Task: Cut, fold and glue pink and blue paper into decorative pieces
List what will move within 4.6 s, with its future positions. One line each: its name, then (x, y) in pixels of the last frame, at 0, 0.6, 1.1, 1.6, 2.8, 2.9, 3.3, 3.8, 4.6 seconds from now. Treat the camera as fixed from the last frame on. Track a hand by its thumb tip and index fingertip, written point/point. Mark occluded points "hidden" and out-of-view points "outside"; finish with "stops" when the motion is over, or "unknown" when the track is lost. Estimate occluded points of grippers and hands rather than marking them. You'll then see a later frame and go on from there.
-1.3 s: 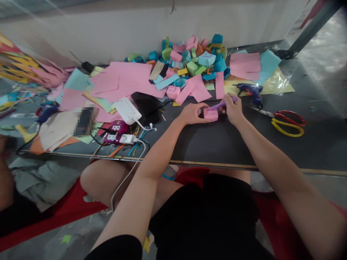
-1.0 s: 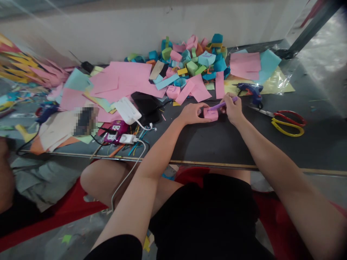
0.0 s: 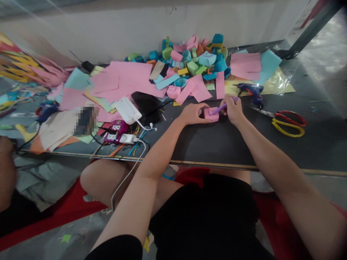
purple marker pen: (222, 108) (222, 107) (222, 106) (224, 99) (218, 102) (218, 102) (217, 102) (216, 102) (217, 105)
left hand: (212, 121)/(208, 109) (211, 122)/(208, 109) (211, 121)/(208, 109) (201, 96)/(203, 90) (208, 104)/(208, 101) (208, 104)/(209, 100) (207, 103)/(208, 100) (208, 103)/(208, 100) (209, 107)/(210, 103)
right hand: (221, 92)/(225, 105) (221, 92)/(224, 104) (223, 91)/(225, 103) (231, 84)/(228, 97) (221, 92)/(221, 101) (221, 92)/(221, 102) (223, 87)/(223, 103) (219, 90)/(222, 103) (221, 97)/(225, 111)

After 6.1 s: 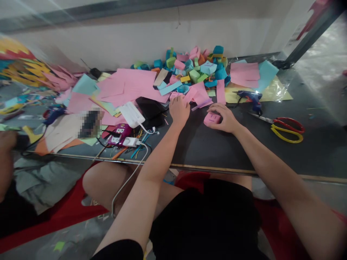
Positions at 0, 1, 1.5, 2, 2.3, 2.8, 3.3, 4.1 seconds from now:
small pink paper box: (212, 120) (211, 121) (214, 114) (217, 113) stops
light blue paper strip: (170, 88) (176, 88) (175, 82) (170, 73) (192, 83) (201, 104) (202, 101) (209, 99)
left hand: (187, 103)/(187, 98) (172, 94)/(167, 87) (171, 86)/(172, 86) (166, 78)/(167, 83) (191, 85)/(185, 89) (194, 94)/(192, 101) (183, 89)/(186, 93) (182, 86)/(185, 84)
right hand: (206, 126)/(206, 114) (209, 119)/(208, 114) (209, 117)/(208, 111) (211, 115)/(210, 107) (213, 110)/(220, 93) (209, 118)/(207, 112) (214, 106)/(213, 115) (219, 102)/(220, 106)

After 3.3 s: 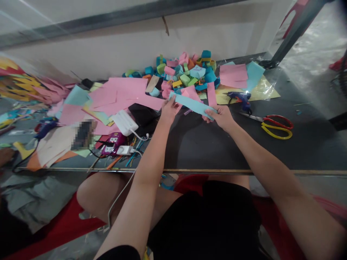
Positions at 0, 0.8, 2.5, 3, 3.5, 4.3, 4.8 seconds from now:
light blue paper strip: (192, 105) (199, 102) (195, 113) (193, 110) (185, 106) (185, 105) (190, 107)
red and yellow scissors: (269, 124) (269, 124) (268, 123) (240, 134) (208, 120) stops
left hand: (174, 94)/(178, 98) (172, 92)/(175, 89) (201, 102)/(199, 110) (198, 99)/(197, 110) (184, 96)/(185, 107) (184, 95)/(181, 108) (188, 100)/(186, 110)
right hand: (204, 110)/(204, 118) (209, 104)/(211, 108) (281, 133)/(274, 123) (236, 138)/(231, 139) (216, 106)/(211, 132) stops

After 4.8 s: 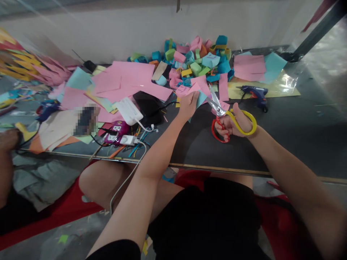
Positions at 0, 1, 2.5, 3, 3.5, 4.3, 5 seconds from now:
light blue paper strip: (200, 100) (201, 100) hidden hidden (212, 112) (218, 108) (198, 100)
red and yellow scissors: (226, 116) (225, 115) (290, 97) (289, 117) stops
right hand: (232, 101)/(222, 129) (236, 100)/(221, 127) (263, 101)/(270, 110) (254, 107)/(260, 104) unknown

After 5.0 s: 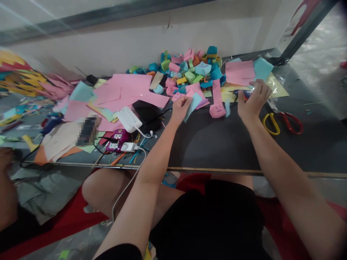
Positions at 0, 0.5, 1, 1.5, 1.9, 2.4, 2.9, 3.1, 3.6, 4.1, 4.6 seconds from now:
light blue paper strip: (193, 105) (205, 111) (213, 117) (218, 127) (216, 126) (216, 124) (216, 124) (216, 125) (209, 128) (214, 126) (219, 123)
left hand: (194, 96)/(191, 103) (206, 106)/(203, 109) (207, 119)/(207, 120) (209, 130)/(210, 132) (210, 126)/(207, 129) (208, 126)/(204, 128) (205, 126)/(207, 123) (208, 136)/(209, 128) (208, 146)/(203, 132) (207, 140)/(203, 132) (210, 123)/(212, 122)
right hand: (240, 89)/(243, 84) (209, 112)/(207, 113) (218, 119)/(215, 121) (225, 126)/(225, 129) (222, 123)/(227, 126) (221, 121)/(227, 125) (221, 119)/(227, 124) (222, 118)/(227, 121) (212, 129)/(207, 125) (227, 130)/(219, 120) (221, 124)/(218, 122)

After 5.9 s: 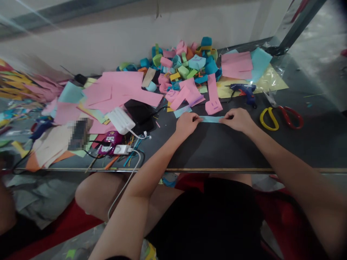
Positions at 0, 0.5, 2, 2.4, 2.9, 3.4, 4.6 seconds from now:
light blue paper strip: (210, 119) (209, 119) (209, 119) (205, 124) (200, 133) (209, 122) (209, 122)
left hand: (201, 118)/(199, 121) (199, 119)/(198, 121) (204, 131)/(204, 123) (203, 128)/(200, 124) (197, 134)/(203, 129) (205, 127)/(206, 126) (200, 121)/(200, 122)
right hand: (220, 120)/(223, 123) (218, 118)/(221, 121) (216, 132)/(215, 120) (210, 144)/(207, 135) (211, 131)/(204, 124) (215, 123)/(213, 126) (213, 120)/(216, 122)

